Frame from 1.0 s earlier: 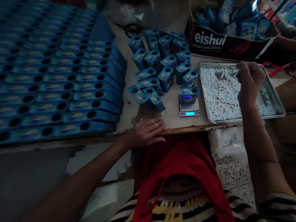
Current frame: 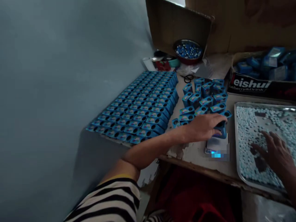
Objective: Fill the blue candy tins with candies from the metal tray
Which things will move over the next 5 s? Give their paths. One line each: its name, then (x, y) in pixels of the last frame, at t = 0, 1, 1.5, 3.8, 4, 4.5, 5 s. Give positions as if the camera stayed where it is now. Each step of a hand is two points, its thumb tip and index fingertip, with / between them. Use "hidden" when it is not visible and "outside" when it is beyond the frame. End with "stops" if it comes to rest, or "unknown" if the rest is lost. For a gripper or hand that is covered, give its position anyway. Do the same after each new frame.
blue candy tin: (187, 90) (208, 116) (229, 143) (221, 144) stops
handful of pale blue candies: hidden hidden hidden (244, 144) (235, 139) (242, 138) (260, 147)
right hand: (253, 144)/(261, 128) (253, 139)/(260, 124) (270, 134)/(279, 129) (236, 142)/(244, 142) (221, 143)/(229, 141) (234, 137)/(242, 137) (256, 139)/(258, 139)

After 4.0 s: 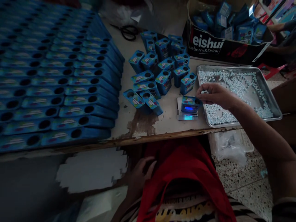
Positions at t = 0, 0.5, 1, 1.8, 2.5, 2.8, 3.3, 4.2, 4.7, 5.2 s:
blue candy tin: (191, 104) (191, 104) (191, 104) outside hidden hidden hidden hidden hidden hidden
blue candy tin: (136, 61) (136, 61) (136, 61) (136, 61) (139, 58) (116, 37) (191, 100) (182, 94) (185, 99) (215, 94)
handful of pale blue candies: (203, 92) (208, 92) (219, 99) (217, 79) (213, 81) (219, 83) (212, 85) (202, 86) (199, 84) hidden
left hand: (152, 161)/(152, 159) (153, 150)/(155, 148) (181, 104)/(177, 90) outside (140, 70)/(142, 52) (128, 42)/(116, 23) (188, 104)/(197, 94) (176, 100)/(172, 79) (184, 107)/(176, 88) (208, 92)/(217, 92)
right hand: (192, 98)/(198, 97) (202, 92)/(207, 92) (216, 94)/(217, 94) (216, 77)/(217, 77) (211, 79)/(211, 77) (218, 79)/(220, 78) (206, 87)/(207, 86) (199, 89)/(199, 84) (197, 90)/(198, 86) (219, 85)/(215, 91)

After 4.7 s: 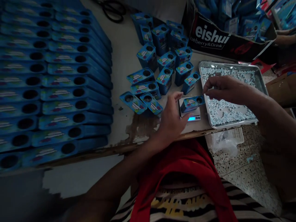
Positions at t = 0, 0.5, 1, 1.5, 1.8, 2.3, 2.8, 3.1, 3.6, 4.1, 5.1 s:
blue candy tin: (192, 104) (221, 98) (222, 95) (193, 100) (194, 100) (194, 101) (194, 101) (194, 101) (194, 101) (194, 101) outside
left hand: (190, 111)/(182, 92) (215, 96)/(224, 96) (218, 91)/(224, 92) (195, 105)/(186, 96) (193, 107)/(186, 92) (186, 104)/(188, 92) (186, 101)/(184, 92) (186, 103)/(186, 95) (181, 100)/(178, 91) (190, 104)/(187, 93) outside
right hand: (206, 96)/(208, 92) (223, 87)/(218, 93) (219, 91)/(216, 93) (218, 95)/(217, 95) (218, 97)/(218, 96) (220, 92)/(218, 94) (205, 100)/(202, 96) (201, 102)/(201, 99) (236, 90)/(238, 83) (213, 88)/(216, 81) (211, 94)/(211, 84)

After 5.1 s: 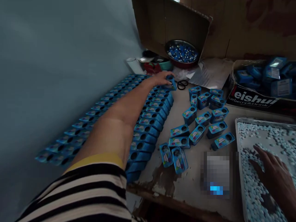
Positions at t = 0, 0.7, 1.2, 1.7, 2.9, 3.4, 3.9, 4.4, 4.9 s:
blue candy tin: (190, 115) (186, 80) (227, 176) (227, 188) (223, 175) (250, 188) (274, 178) (278, 181) (231, 168)
handful of pale blue candies: hidden hidden hidden (251, 177) (272, 185) (260, 177) (258, 173) (259, 173) (266, 182)
left hand: (176, 83)/(173, 78) (191, 79)/(187, 72) (225, 181)/(234, 168) (199, 195)/(209, 180) (214, 183)/(212, 159) (239, 179)/(252, 178) (266, 163)/(273, 166) (263, 166)/(272, 167) (234, 178)/(223, 160)
right hand: (253, 160)/(253, 145) (258, 153)/(260, 144) (255, 163)/(259, 146) (249, 177)/(249, 171) (263, 173)/(265, 173) (270, 166)/(257, 168) (266, 163)/(260, 164) (267, 164)/(263, 166) (264, 169)/(261, 167)

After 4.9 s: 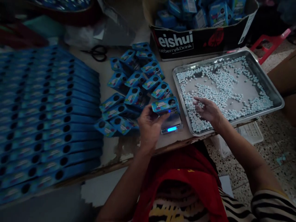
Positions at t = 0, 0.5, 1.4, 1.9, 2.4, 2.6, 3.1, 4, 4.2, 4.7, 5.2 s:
blue candy tin: (165, 107) (164, 117) (164, 117) (164, 117) (164, 117) (164, 117) (163, 116) (164, 117) (164, 117) (164, 117) (172, 113)
handful of pale blue candies: (199, 106) (172, 109) (167, 108) (168, 108) (179, 107) (183, 107) (191, 106) (161, 109) (162, 110) (164, 110) hidden
left hand: (171, 113)/(161, 106) (152, 133)/(140, 121) (134, 144)/(123, 135) (145, 141)/(141, 134) (146, 141)/(143, 131) (146, 141)/(142, 132) (153, 121)/(153, 118) (128, 120)/(124, 115) (118, 124)/(115, 120) (119, 124)/(114, 119) (173, 120)/(171, 107)
right hand: (196, 99)/(195, 98) (162, 111)/(170, 109) (158, 106)/(167, 108) (157, 115)/(164, 113) (171, 116)/(166, 111) (171, 116)/(165, 111) (190, 103)/(189, 98) (154, 113)/(163, 111) (153, 113)/(163, 111) (158, 110)/(164, 109) (169, 90)/(166, 87)

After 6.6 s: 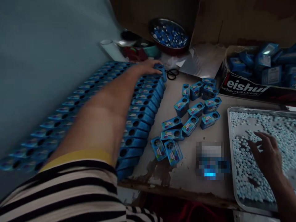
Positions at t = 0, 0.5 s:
blue candy tin: (160, 72) (163, 81)
left hand: (168, 64)/(162, 65) (172, 84)/(162, 76)

